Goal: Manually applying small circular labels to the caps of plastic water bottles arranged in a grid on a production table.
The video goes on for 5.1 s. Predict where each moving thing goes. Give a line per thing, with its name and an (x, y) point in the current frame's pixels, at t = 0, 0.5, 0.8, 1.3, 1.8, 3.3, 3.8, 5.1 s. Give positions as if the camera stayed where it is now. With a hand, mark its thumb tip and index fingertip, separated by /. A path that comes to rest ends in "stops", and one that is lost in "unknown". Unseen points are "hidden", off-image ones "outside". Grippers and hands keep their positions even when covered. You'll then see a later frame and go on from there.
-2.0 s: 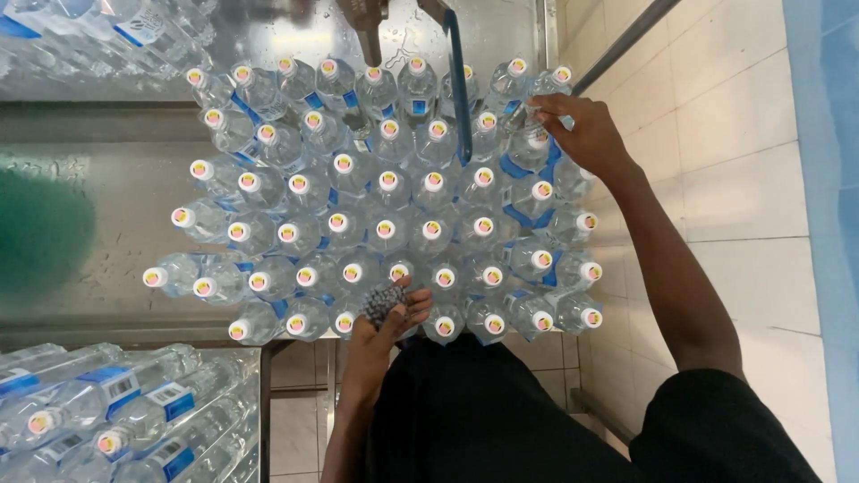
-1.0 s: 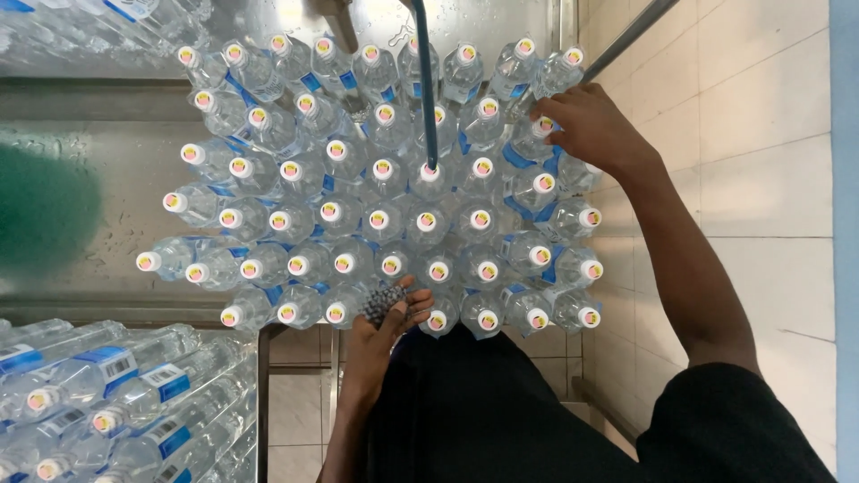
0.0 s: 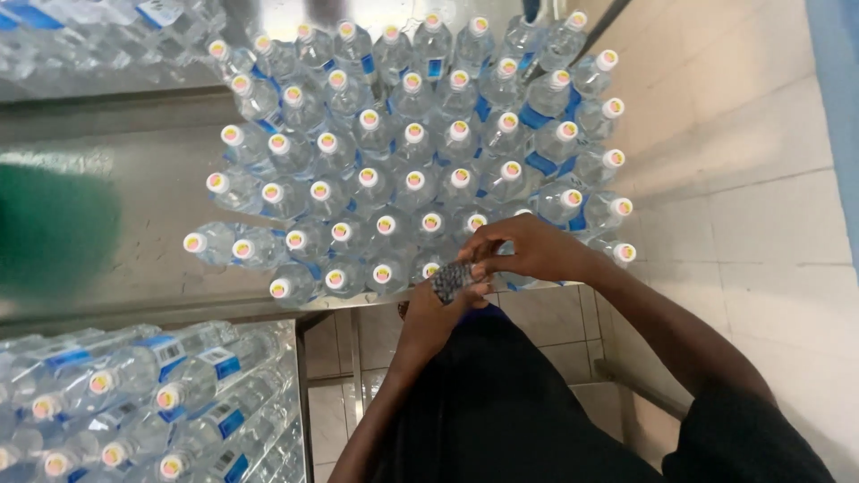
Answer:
bundle of patterned clear plastic cap seals: (452, 279) (445, 274) (458, 261) (477, 251) (485, 253) (501, 248) stops
left hand: (489, 278)/(477, 297) (466, 276)/(473, 253) (477, 257)/(478, 240) (494, 245)/(494, 229) (502, 244)/(501, 230) (519, 241)/(531, 234) (523, 237)/(525, 237) (524, 246)/(527, 232)
right hand: (475, 271)/(467, 257) (619, 85)/(604, 67) (629, 25)/(618, 14) (618, 67)/(615, 44) (611, 68)/(605, 48) (633, 79)/(627, 68) (623, 115)/(625, 98) (611, 120)/(618, 92)

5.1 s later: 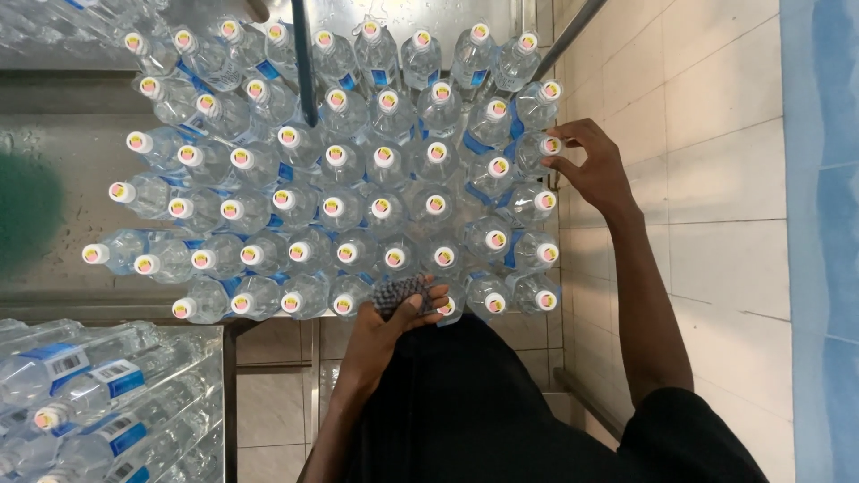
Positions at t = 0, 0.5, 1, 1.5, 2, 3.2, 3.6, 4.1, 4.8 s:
bundle of patterned clear plastic cap seals: (399, 293) (417, 287) (398, 290) (391, 290) (395, 292) (386, 292) (389, 290) (367, 304) (364, 308)
left hand: (418, 298)/(431, 279) (438, 291)/(444, 283) (420, 290)/(428, 273) (405, 297)/(415, 271) (410, 297)/(420, 273) (401, 297)/(411, 272) (405, 298)/(421, 279) (384, 304)/(396, 278) (380, 308)/(390, 282)
right hand: (540, 161)/(549, 133) (458, 273)/(453, 232) (490, 193)/(485, 178) (507, 173)/(502, 164) (499, 181)/(494, 155) (496, 178)/(504, 161) (413, 290)/(400, 254) (425, 186)/(415, 171) (443, 134)/(439, 123)

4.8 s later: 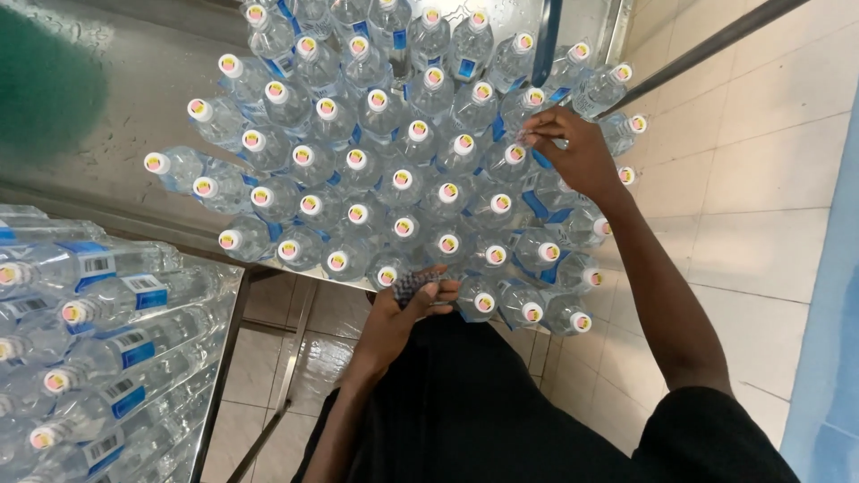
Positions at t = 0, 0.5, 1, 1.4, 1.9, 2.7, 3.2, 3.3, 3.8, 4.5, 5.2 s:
bundle of patterned clear plastic cap seals: (413, 283) (411, 284) (408, 284) (407, 285) (402, 285) (393, 289) (373, 291) (374, 290) (381, 291) (372, 287) (313, 306)
left hand: (432, 287)/(442, 265) (428, 286)/(440, 266) (424, 286)/(437, 265) (423, 286)/(436, 266) (419, 287)/(430, 263) (413, 290)/(425, 272) (392, 292)/(403, 269) (392, 291)/(403, 268) (397, 293)/(407, 270) (391, 288)/(401, 269) (323, 316)/(342, 282)
right hand: (530, 137)/(530, 125) (532, 140)/(523, 134) (527, 157)/(520, 145) (519, 163)/(518, 146) (513, 172)/(499, 144) (443, 220)/(435, 206) (467, 125)/(453, 118) (470, 129)/(458, 123) (472, 152)/(457, 127) (428, 202)/(414, 171) (409, 158)/(402, 146)

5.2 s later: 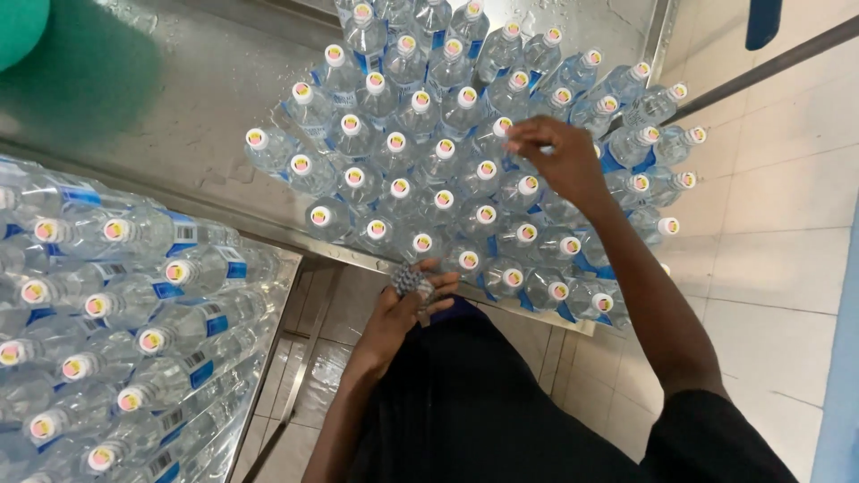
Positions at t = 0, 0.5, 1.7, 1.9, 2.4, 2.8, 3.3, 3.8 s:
bundle of patterned clear plastic cap seals: (412, 283) (408, 276) (418, 253) (406, 258) (389, 256) (386, 255) (383, 244) (357, 256)
left hand: (424, 293)/(438, 262) (425, 273)/(438, 265) (448, 246)/(451, 259) (430, 252)/(439, 255) (417, 247)/(424, 255) (415, 246)/(422, 258) (416, 242)/(418, 254) (365, 257)/(372, 229)
right hand: (512, 148)/(508, 137) (513, 128)/(507, 122) (464, 159)/(453, 146) (463, 76)/(453, 63) (478, 94)/(470, 84) (477, 109)/(478, 97) (405, 232)/(398, 211) (409, 93)/(400, 88)

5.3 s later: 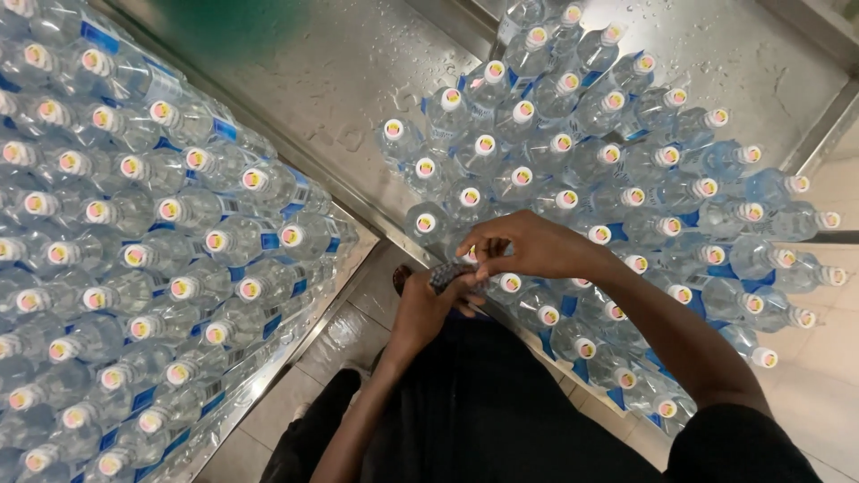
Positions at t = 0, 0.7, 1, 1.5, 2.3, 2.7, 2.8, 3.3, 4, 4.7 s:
bundle of patterned clear plastic cap seals: (450, 274) (407, 283) (411, 278) (398, 276) (383, 269) (412, 249) (411, 246) (405, 257) (411, 266) (391, 261)
left hand: (479, 276)/(479, 279) (416, 289)/(430, 256) (421, 284)/(435, 258) (415, 276)/(430, 266) (399, 267)/(413, 263) (450, 255)/(448, 245) (444, 248)/(445, 233) (414, 254)/(428, 236) (421, 260)/(436, 247) (409, 259)/(422, 248)
right hand: (476, 274)/(461, 251) (529, 106)/(522, 95) (531, 123)/(531, 101) (528, 126)/(514, 113) (506, 137)/(509, 101) (439, 244)/(431, 217) (450, 226)/(441, 203) (495, 52)/(487, 50) (498, 83)/(502, 50) (468, 117)/(477, 84)

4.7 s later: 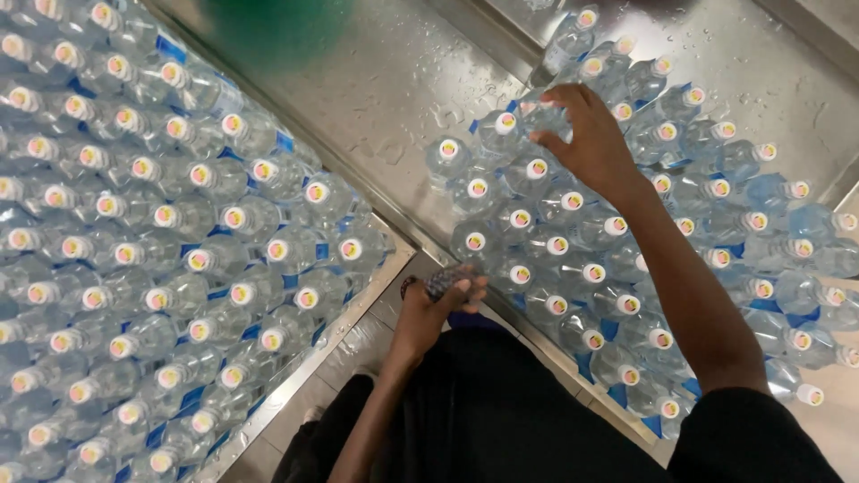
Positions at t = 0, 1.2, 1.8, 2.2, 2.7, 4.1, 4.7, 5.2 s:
bundle of patterned clear plastic cap seals: (448, 282) (404, 285) (406, 286) (406, 285) (405, 283) (429, 293) (430, 294) (434, 287)
left hand: (469, 282)/(478, 269) (414, 281)/(433, 275) (415, 280)/(434, 274) (419, 279)/(438, 277) (420, 282)/(436, 274) (431, 291)/(459, 277) (434, 291)/(461, 285) (442, 283)/(457, 287)
right hand: (529, 145)/(539, 114) (511, 110)/(499, 102) (514, 105)/(502, 95) (509, 108)/(494, 99) (509, 138)/(506, 121) (527, 157)/(520, 141) (544, 179)/(541, 169) (536, 182)/(534, 149)

